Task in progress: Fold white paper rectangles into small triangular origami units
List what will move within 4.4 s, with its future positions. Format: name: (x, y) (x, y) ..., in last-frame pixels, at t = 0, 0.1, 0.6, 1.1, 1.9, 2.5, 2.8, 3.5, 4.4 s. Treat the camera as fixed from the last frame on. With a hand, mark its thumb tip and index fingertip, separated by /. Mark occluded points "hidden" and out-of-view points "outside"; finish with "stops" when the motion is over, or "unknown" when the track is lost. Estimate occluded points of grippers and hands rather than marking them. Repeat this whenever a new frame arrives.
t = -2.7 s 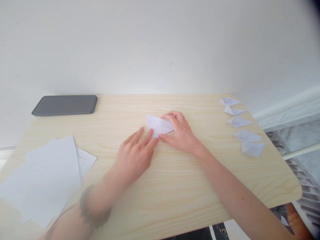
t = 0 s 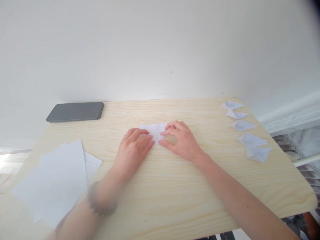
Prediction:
white paper origami piece: (154, 132) (155, 132) (155, 132) (155, 132) (155, 132) (155, 132) (156, 133) (155, 137) (154, 141)
left hand: (152, 142)/(154, 139) (153, 142)/(154, 139) (153, 143)/(152, 140) (153, 142)/(152, 141) (153, 142)/(152, 141) (152, 143)/(152, 140) (153, 142)/(150, 133) (151, 143)/(149, 130) (149, 141)/(149, 133)
right hand: (162, 142)/(161, 136) (162, 141)/(161, 136) (162, 140)/(161, 136) (163, 140)/(161, 136) (163, 141)/(162, 135) (163, 141)/(162, 135) (163, 140)/(162, 131) (161, 145)/(160, 129) (162, 142)/(159, 133)

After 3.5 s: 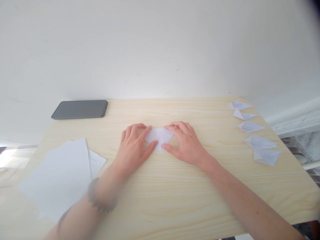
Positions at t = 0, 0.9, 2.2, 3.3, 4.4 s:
left hand: (155, 142)/(153, 129) (153, 141)/(153, 132) (154, 143)/(155, 128) (155, 144)/(155, 145) (153, 139)/(151, 130)
right hand: (165, 145)/(164, 129) (166, 142)/(164, 132) (167, 142)/(165, 132) (169, 143)/(165, 142) (174, 136)/(173, 137)

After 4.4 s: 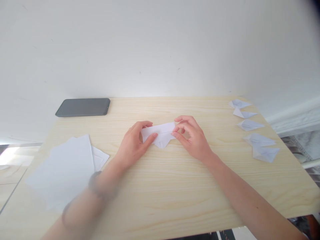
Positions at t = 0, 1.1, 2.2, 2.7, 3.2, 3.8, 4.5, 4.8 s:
white paper origami piece: (160, 133) (164, 137) (165, 142) (164, 142) (165, 142) (169, 138) (164, 132) (165, 133)
left hand: (156, 135)/(153, 127) (161, 139)/(157, 132) (163, 142)/(161, 141) (160, 138)/(158, 137) (161, 140)/(159, 138) (154, 142)/(159, 133) (152, 136)/(156, 134) (150, 138)/(160, 137)
right hand: (175, 133)/(175, 134) (169, 140)/(170, 140) (170, 142)/(174, 143) (180, 142)/(171, 136) (174, 141)/(180, 147) (178, 135)/(186, 143) (183, 131)/(176, 132) (183, 132)/(174, 134)

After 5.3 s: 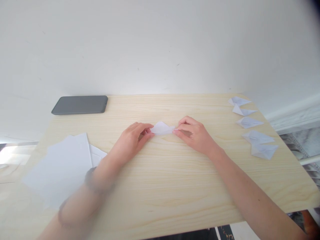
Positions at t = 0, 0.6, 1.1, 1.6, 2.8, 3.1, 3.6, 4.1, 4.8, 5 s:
left hand: (153, 135)/(154, 129) (146, 134)/(151, 135) (153, 136)/(154, 133) (152, 133)/(155, 129) (155, 132)/(158, 128) (155, 132)/(158, 128) (150, 130)/(155, 128) (149, 135)/(163, 133) (156, 131)/(161, 129) (156, 131)/(160, 129)
right hand: (176, 133)/(174, 134) (176, 133)/(170, 132) (175, 129)/(173, 133) (174, 128)/(168, 124) (173, 129)/(167, 127) (173, 129)/(168, 127) (174, 129)/(166, 128) (174, 129)/(167, 126) (175, 128)/(167, 126) (175, 128)/(168, 122)

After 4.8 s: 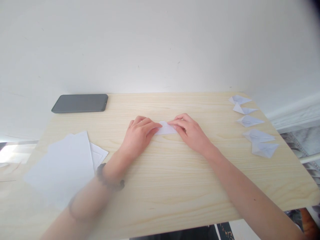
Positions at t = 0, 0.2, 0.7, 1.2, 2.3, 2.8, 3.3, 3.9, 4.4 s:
left hand: (157, 130)/(161, 127) (157, 129)/(161, 127) (158, 130)/(161, 130) (157, 130)/(161, 130) (159, 134)/(163, 133) (158, 132)/(160, 133) (148, 126)/(153, 126) (151, 128)/(155, 128) (156, 131)/(154, 121)
right hand: (176, 127)/(168, 124) (176, 126)/(169, 120) (168, 133)/(169, 116) (182, 130)/(172, 113) (170, 134)/(166, 132) (171, 132)/(167, 133) (187, 122)/(184, 123) (182, 124)/(179, 125) (178, 126)/(174, 126)

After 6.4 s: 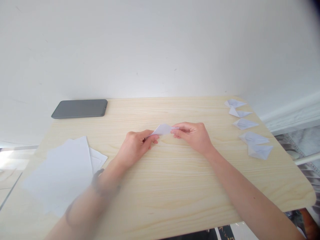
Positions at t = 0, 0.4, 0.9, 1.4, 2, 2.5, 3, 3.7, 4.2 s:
white paper origami piece: (162, 130) (162, 128) (160, 131) (160, 129) (159, 132) (162, 133) (163, 131) (157, 138) (156, 139)
left hand: (156, 137)/(156, 142) (153, 132)/(156, 140) (157, 137)/(153, 141) (156, 133)/(154, 141) (154, 132)/(155, 128) (157, 137)/(159, 132) (155, 136)/(160, 134) (160, 134)/(158, 132) (160, 136)/(160, 133)
right hand: (173, 132)/(171, 130) (175, 128)/(172, 127) (172, 133)/(170, 132) (174, 129)/(170, 128) (169, 136)/(170, 135) (173, 130)/(170, 133) (174, 128)/(171, 129) (171, 134)/(166, 127) (168, 136)/(164, 131)

